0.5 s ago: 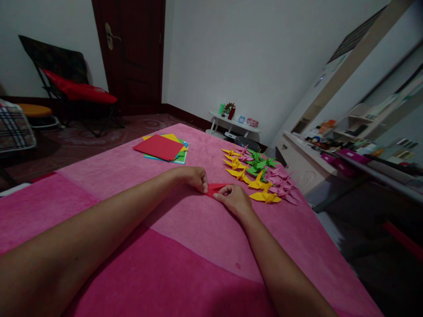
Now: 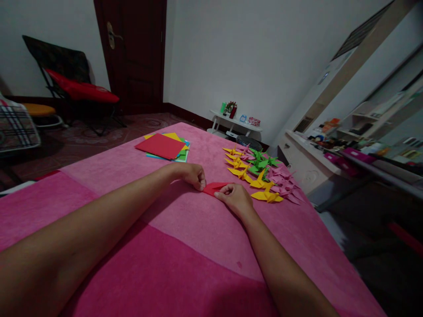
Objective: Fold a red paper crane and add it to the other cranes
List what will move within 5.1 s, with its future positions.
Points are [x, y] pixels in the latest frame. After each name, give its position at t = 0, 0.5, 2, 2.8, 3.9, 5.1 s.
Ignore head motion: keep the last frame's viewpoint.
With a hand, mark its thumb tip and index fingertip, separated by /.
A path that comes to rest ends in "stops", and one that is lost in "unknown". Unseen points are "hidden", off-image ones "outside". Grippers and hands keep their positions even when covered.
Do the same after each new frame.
partly folded red paper crane: [213, 188] [212, 188] [212, 188] [212, 188] [212, 188] [219, 174]
left hand: [199, 191]/[201, 191] [197, 190]/[200, 189] [198, 190]/[203, 190] [204, 192]/[203, 192] [198, 196]/[197, 192] [218, 174]/[215, 174]
right hand: [215, 194]/[221, 196] [216, 193]/[221, 196] [217, 195]/[218, 191] [215, 194]/[214, 187] [215, 196]/[220, 193] [217, 190]/[218, 196]

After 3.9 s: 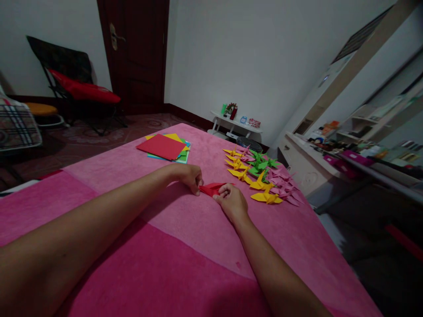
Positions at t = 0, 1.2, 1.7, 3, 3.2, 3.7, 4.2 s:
partly folded red paper crane: [211, 188] [219, 175] [225, 190] [221, 196] stops
left hand: [198, 197]/[197, 192] [218, 175]/[215, 175] [230, 177]/[219, 185] [233, 179]/[225, 190] [232, 180]/[225, 191] [235, 181]/[231, 189] [234, 182]/[233, 188]
right hand: [215, 196]/[219, 194] [217, 191]/[218, 196] [234, 178]/[236, 172] [239, 180]/[237, 179] [240, 181]/[243, 178] [240, 182]/[239, 181] [243, 182]/[238, 183]

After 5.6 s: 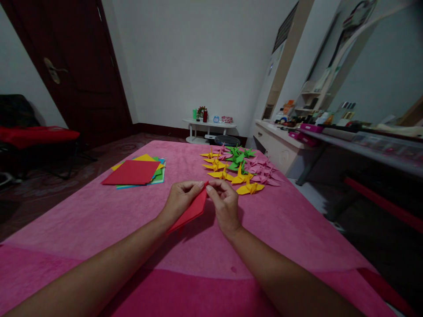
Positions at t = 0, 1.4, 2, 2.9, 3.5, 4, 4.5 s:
partly folded red paper crane: [194, 208] [202, 229] [207, 196] [206, 205] [207, 206] [210, 207] [212, 206]
left hand: [205, 185]/[207, 191] [207, 199]/[196, 207] [196, 183]/[192, 189] [188, 205]/[186, 210] [193, 202]/[196, 204] [204, 208]/[206, 203] [207, 211]/[210, 203]
right hand: [210, 187]/[209, 186] [204, 191]/[206, 198] [209, 190]/[210, 187] [211, 198]/[211, 198] [210, 199]/[211, 198] [211, 199]/[212, 198] [219, 194]/[218, 194]

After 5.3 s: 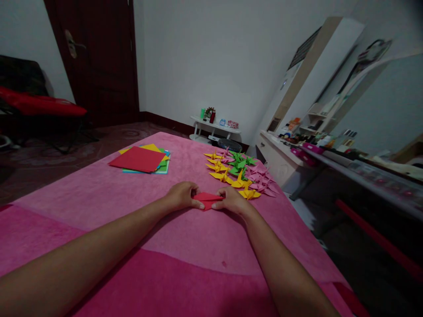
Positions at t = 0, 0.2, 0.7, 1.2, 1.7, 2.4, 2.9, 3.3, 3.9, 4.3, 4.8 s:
partly folded red paper crane: [208, 201] [208, 193] [208, 191] [207, 190] [209, 182] [210, 187] [213, 190] [214, 190] [213, 195] stops
left hand: [204, 207]/[198, 199] [203, 191]/[201, 194] [206, 187]/[208, 187] [207, 185]/[207, 180] [208, 177]/[202, 179] [210, 179]/[211, 178] [212, 182]/[214, 180] [214, 183]/[214, 182] [214, 187]/[216, 184] stops
right hand: [213, 206]/[218, 203] [213, 200]/[217, 197] [212, 189]/[211, 188] [212, 186]/[212, 187] [214, 179]/[220, 169] [216, 179]/[216, 177] [223, 175]/[221, 182] [215, 183]/[217, 181] [212, 187]/[214, 185] [217, 183]/[216, 186] [223, 179]/[223, 181]

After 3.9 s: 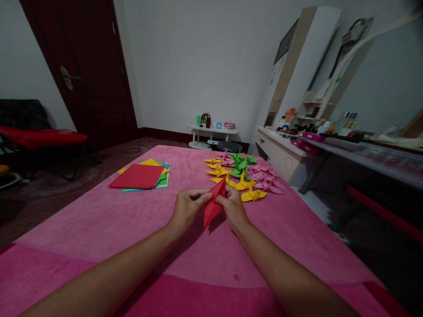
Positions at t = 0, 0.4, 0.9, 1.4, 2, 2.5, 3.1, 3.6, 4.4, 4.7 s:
partly folded red paper crane: [214, 203] [215, 203] [216, 204] [208, 210] [208, 212] [206, 213] [206, 215] [218, 204] [210, 190] [209, 190]
left hand: [214, 195]/[216, 191] [215, 197]/[217, 193] [215, 198]/[217, 194] [212, 194]/[215, 195] [213, 194]/[215, 194] [210, 192]/[212, 194] [212, 196]/[210, 202] [213, 202]/[214, 201] [208, 192]/[206, 195] [206, 191]/[204, 195]
right hand: [213, 195]/[214, 192] [217, 190]/[217, 193] [223, 185]/[223, 186] [216, 190]/[216, 191] [217, 189]/[217, 191] [214, 191]/[213, 193] [217, 190]/[217, 199] [228, 183]/[227, 190] [224, 181]/[216, 184] [218, 188]/[217, 192]

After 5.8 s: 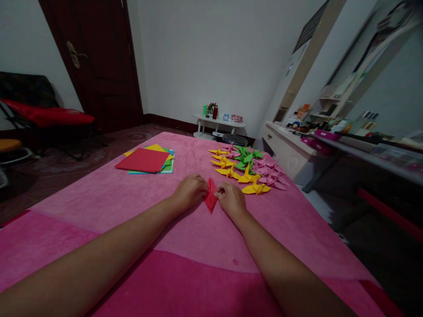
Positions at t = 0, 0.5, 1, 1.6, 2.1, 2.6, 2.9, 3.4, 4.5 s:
right hand: [216, 195]/[217, 195] [216, 193]/[211, 193] [215, 193]/[209, 183] [210, 198]/[208, 184] [209, 200]/[210, 195] [209, 205]/[208, 204] [210, 207]/[208, 205] [211, 210]/[210, 208] [208, 215]/[213, 212]

